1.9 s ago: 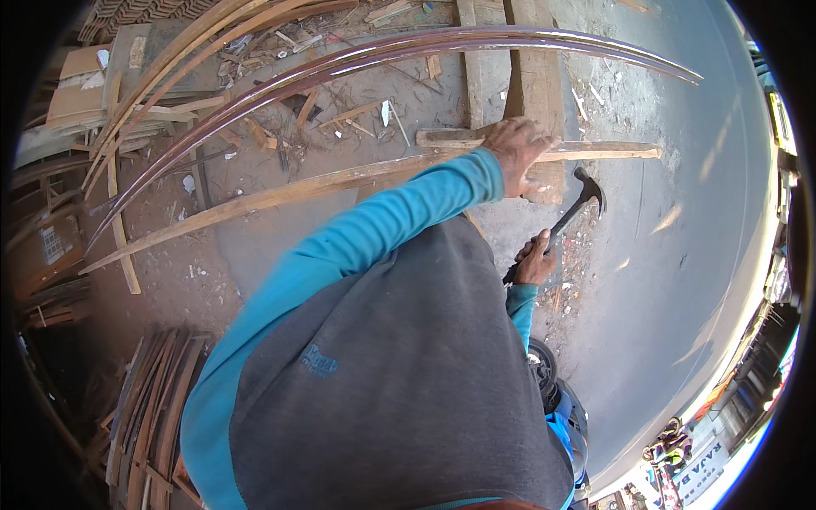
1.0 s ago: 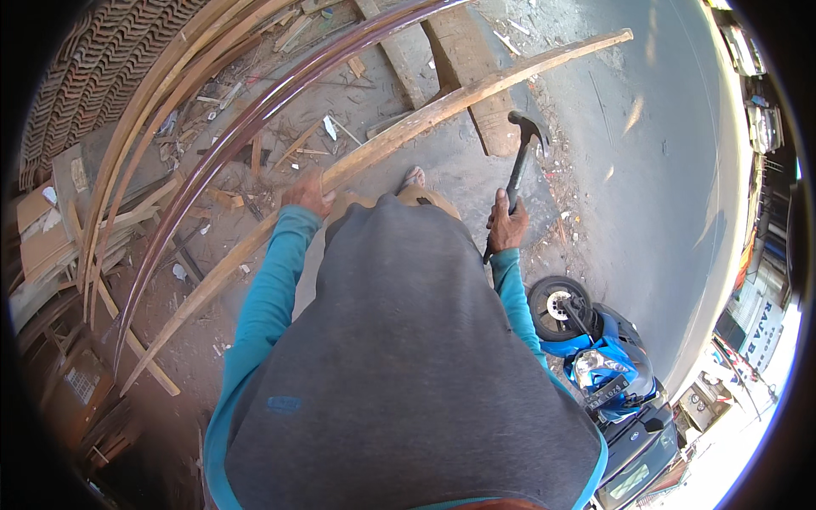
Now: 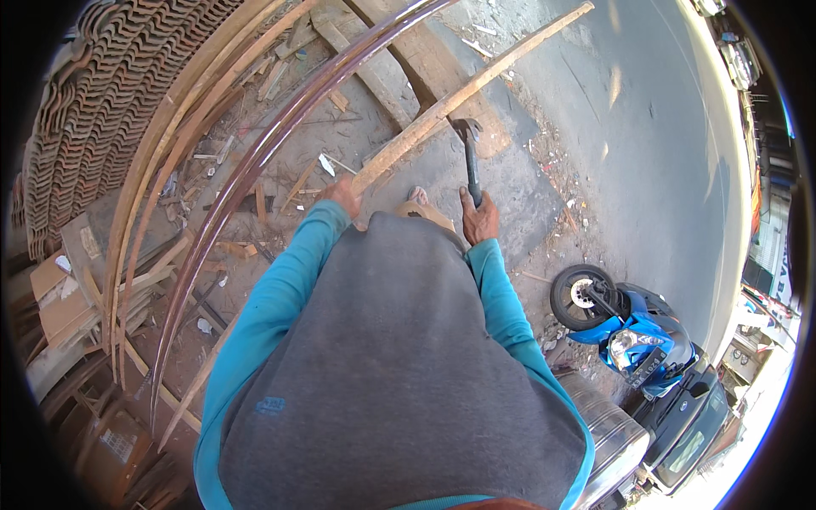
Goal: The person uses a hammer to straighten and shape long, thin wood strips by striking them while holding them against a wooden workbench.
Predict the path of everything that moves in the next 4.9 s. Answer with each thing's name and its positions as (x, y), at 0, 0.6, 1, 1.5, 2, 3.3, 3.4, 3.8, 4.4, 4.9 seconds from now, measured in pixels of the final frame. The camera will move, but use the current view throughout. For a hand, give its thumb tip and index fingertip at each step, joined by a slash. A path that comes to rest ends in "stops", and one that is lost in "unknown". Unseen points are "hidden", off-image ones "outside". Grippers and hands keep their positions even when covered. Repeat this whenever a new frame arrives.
claw hammer with black handle: (471, 159) (471, 155) (469, 150) (461, 154) (461, 148) (471, 153) (472, 155) (464, 186) (478, 222) (427, 234)
long wood strip with one maroon face: (351, 190) (347, 187) (349, 187) (346, 184) (349, 183) (268, 274) (256, 288) (278, 270) (261, 288) (254, 289)
left hand: (359, 194)/(349, 184) (354, 195)/(343, 186) (356, 192)/(348, 181) (352, 189)/(345, 177) (354, 196)/(346, 182) (358, 191)/(340, 163) (306, 206)/(295, 185) (248, 326)/(227, 308) (257, 308)/(245, 295) (259, 297)/(245, 284)
right hand: (464, 192)/(474, 203) (460, 186)/(472, 194) (460, 180)/(472, 191) (457, 180)/(471, 186) (461, 181)/(474, 191) (459, 177)/(466, 192) (459, 176)/(467, 190) (453, 208)/(461, 222) (469, 239)/(480, 252) (428, 234)/(444, 240)

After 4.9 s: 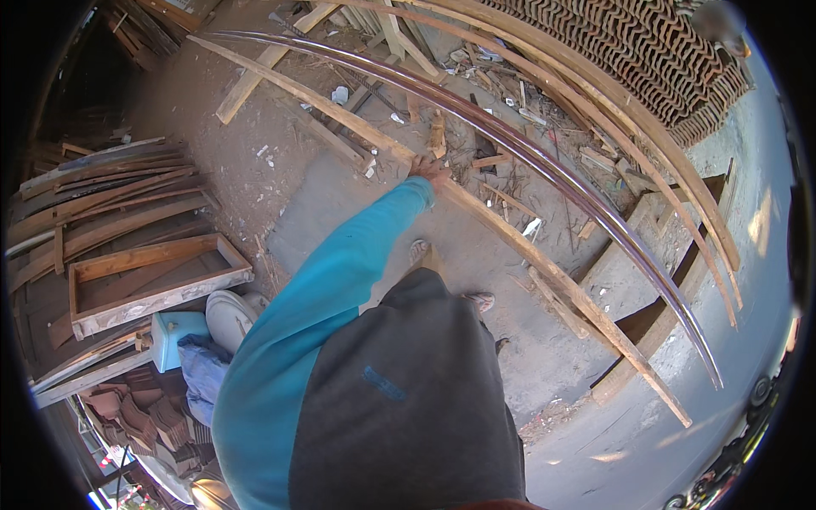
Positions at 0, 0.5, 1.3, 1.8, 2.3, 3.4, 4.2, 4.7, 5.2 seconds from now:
claw hammer with black handle: (500, 346) (492, 294) (304, 87) (287, 77) (278, 70) (288, 96) (285, 87) (299, 125) (364, 164)
long wood strip with one maroon face: (446, 185) (502, 171) (502, 171) (502, 171) (322, 95) (323, 97) (322, 94) (312, 89) (287, 98)
left hand: (439, 191)/(450, 174) (365, 239)/(361, 220) (293, 214)/(291, 212) (232, 148)/(231, 149) (269, 59)/(277, 66) (273, 61)/(277, 64) (271, 60)/(275, 62) (267, 60)/(276, 64) (228, 75)/(246, 74)
right hand: (502, 347)/(495, 361) (481, 307)/(492, 319) (306, 109)/(320, 107) (287, 88)/(298, 86) (262, 90)/(273, 92) (277, 110)/(285, 114) (269, 98)/(276, 107) (287, 137)/(294, 149) (346, 175)/(352, 195)

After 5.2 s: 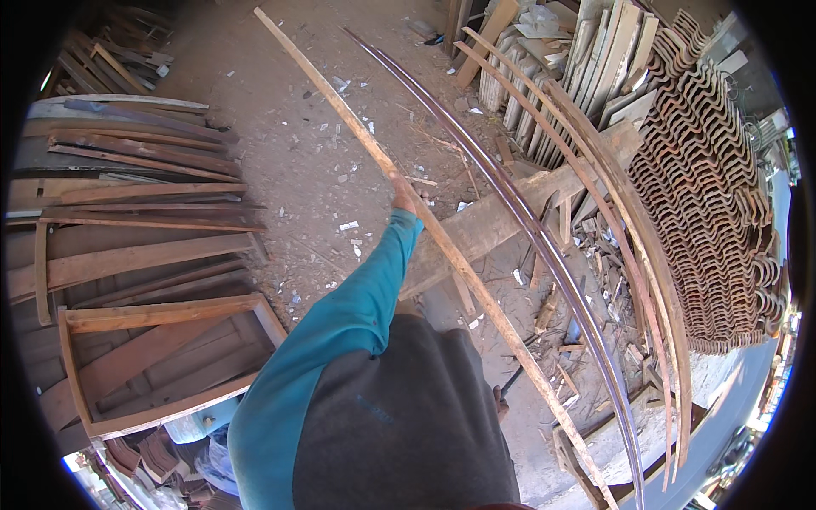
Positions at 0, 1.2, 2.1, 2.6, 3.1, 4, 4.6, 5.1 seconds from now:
claw hammer with black handle: (513, 379) (525, 411) (526, 283) (521, 282) (540, 308) (549, 409) (535, 413) (537, 473)
long wood strip with one maroon face: (482, 295) (495, 296) (501, 296) (493, 290) (491, 293) (489, 302) (499, 318) (543, 385)
left hand: (386, 174)/(409, 182) (426, 170)/(423, 182) (445, 181)/(440, 190) (440, 180)/(436, 187) (424, 178)/(395, 178) (404, 200)/(418, 194) (479, 320)/(497, 305) (509, 345)/(528, 337)
right hand: (495, 387)/(488, 399) (516, 419)/(525, 404) (513, 265)/(521, 275) (548, 273)/(540, 290) (595, 313)/(580, 320) (577, 471)/(560, 471) (553, 479)/(540, 477) outside

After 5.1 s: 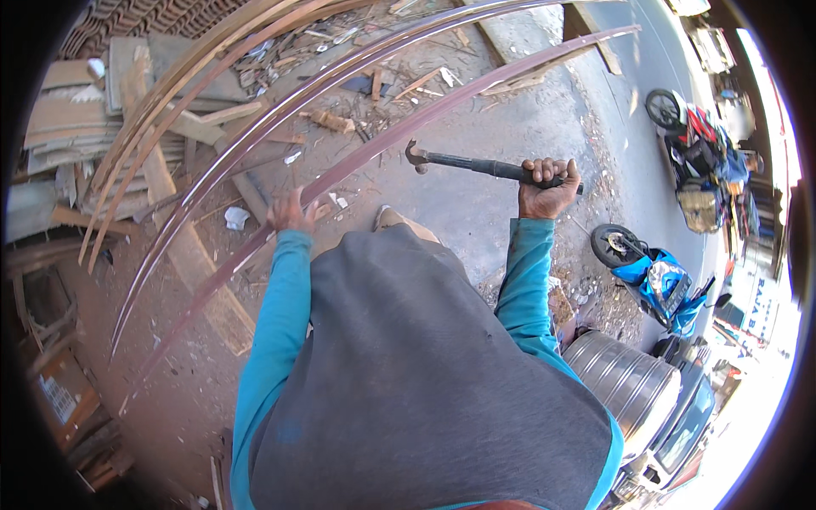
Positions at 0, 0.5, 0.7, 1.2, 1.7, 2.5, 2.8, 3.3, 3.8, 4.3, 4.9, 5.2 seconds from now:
claw hammer with black handle: (478, 166) (541, 205) (540, 216) (564, 129) (599, 96) (636, 59) (635, 33) (615, 22) (617, 18) (629, 20) (633, 27) (635, 28)
long wood strip with one maroon face: (370, 150) (438, 101) (446, 101) (449, 115) (483, 92) (507, 68) (496, 74) (496, 75) (508, 69) (510, 67) (539, 54) (540, 54)
left hand: (314, 204)/(301, 185) (303, 204)/(287, 192) (296, 201)/(281, 192) (403, 103)/(391, 100) (484, 103)/(468, 86) (522, 78)/(512, 58) (506, 74)/(493, 62) (509, 75)/(498, 65) (518, 71)/(507, 60) (520, 71)/(507, 56) (556, 56)/(557, 45) (550, 43)/(543, 26)
right hand: (577, 165)/(560, 175) (591, 209)/(579, 217) (582, 212)/(575, 222) (595, 128)/(590, 137) (631, 101)/(621, 107) (661, 62)/(655, 69) (649, 33)/(645, 41) (613, 32)/(619, 35) (627, 9)/(628, 21) (653, 16)/(649, 22) (645, 26)/(643, 35) (638, 21)/(634, 31)

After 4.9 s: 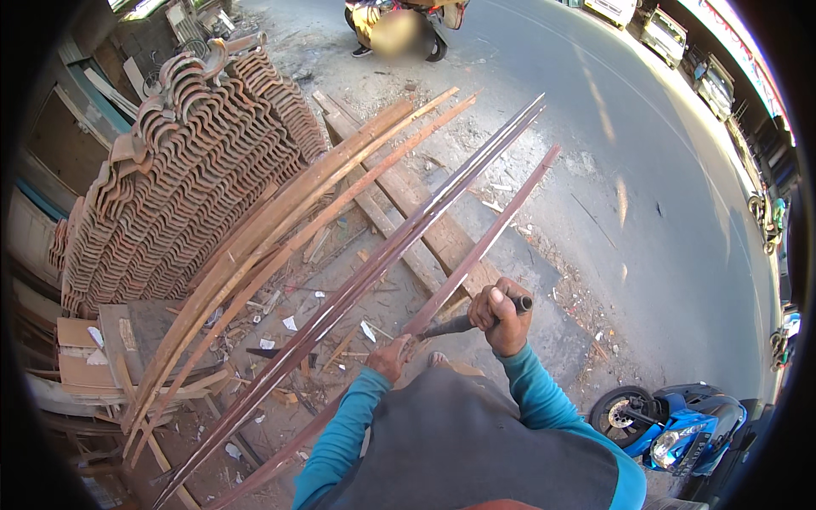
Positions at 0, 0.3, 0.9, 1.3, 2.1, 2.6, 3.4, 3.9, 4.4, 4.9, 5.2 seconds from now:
claw hammer with black handle: (456, 325) (464, 322) (522, 276) (529, 259) (562, 197) (568, 195) (558, 191) (523, 204) (474, 226) (495, 232) (503, 225)
long wood strip with one maroon face: (380, 363) (374, 372) (350, 373) (370, 347) (376, 349) (375, 350) (376, 350) (374, 358) (390, 353) stops
left hand: (405, 355)/(405, 335) (386, 347)/(376, 320) (353, 386)/(347, 367) (380, 357)/(363, 333) (385, 356)/(374, 340) (384, 359)/(372, 341) (383, 359)/(370, 349) (387, 358)/(374, 347) (402, 356)/(385, 351) stops
right hand: (495, 291)/(498, 310) (467, 299)/(469, 321) (528, 244)/(526, 253) (518, 247)/(517, 256) (603, 161)/(599, 172) (613, 173)/(604, 185) (586, 167)/(579, 185) (499, 225)/(511, 230) (447, 263)/(464, 262) (482, 229)/(486, 238) (503, 216)/(503, 229)

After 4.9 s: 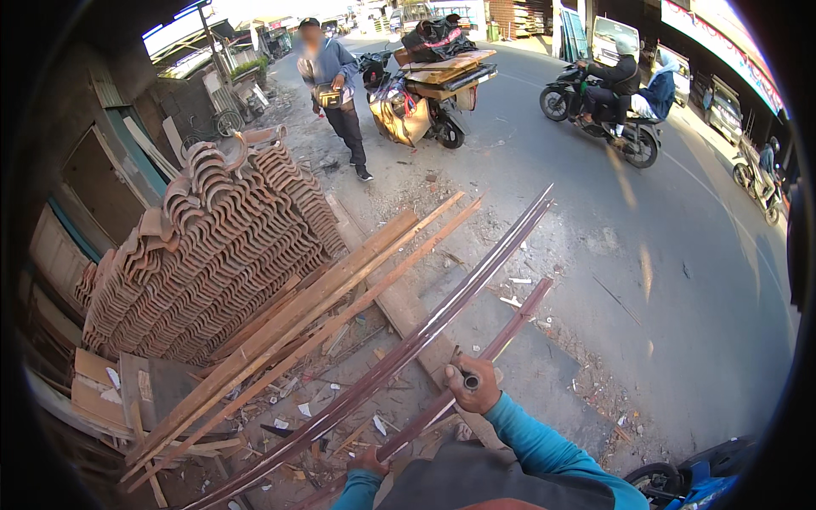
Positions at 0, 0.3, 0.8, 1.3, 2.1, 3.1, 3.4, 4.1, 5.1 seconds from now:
claw hammer with black handle: (463, 371) (471, 364) (474, 359) (459, 363) (453, 360) (435, 365) stops
right hand: (448, 369)/(454, 376) (469, 357)/(472, 367) (466, 353)/(469, 361) (442, 379)/(451, 381) (429, 364)/(438, 365) (411, 369)/(423, 368) (417, 362)/(428, 363) stops

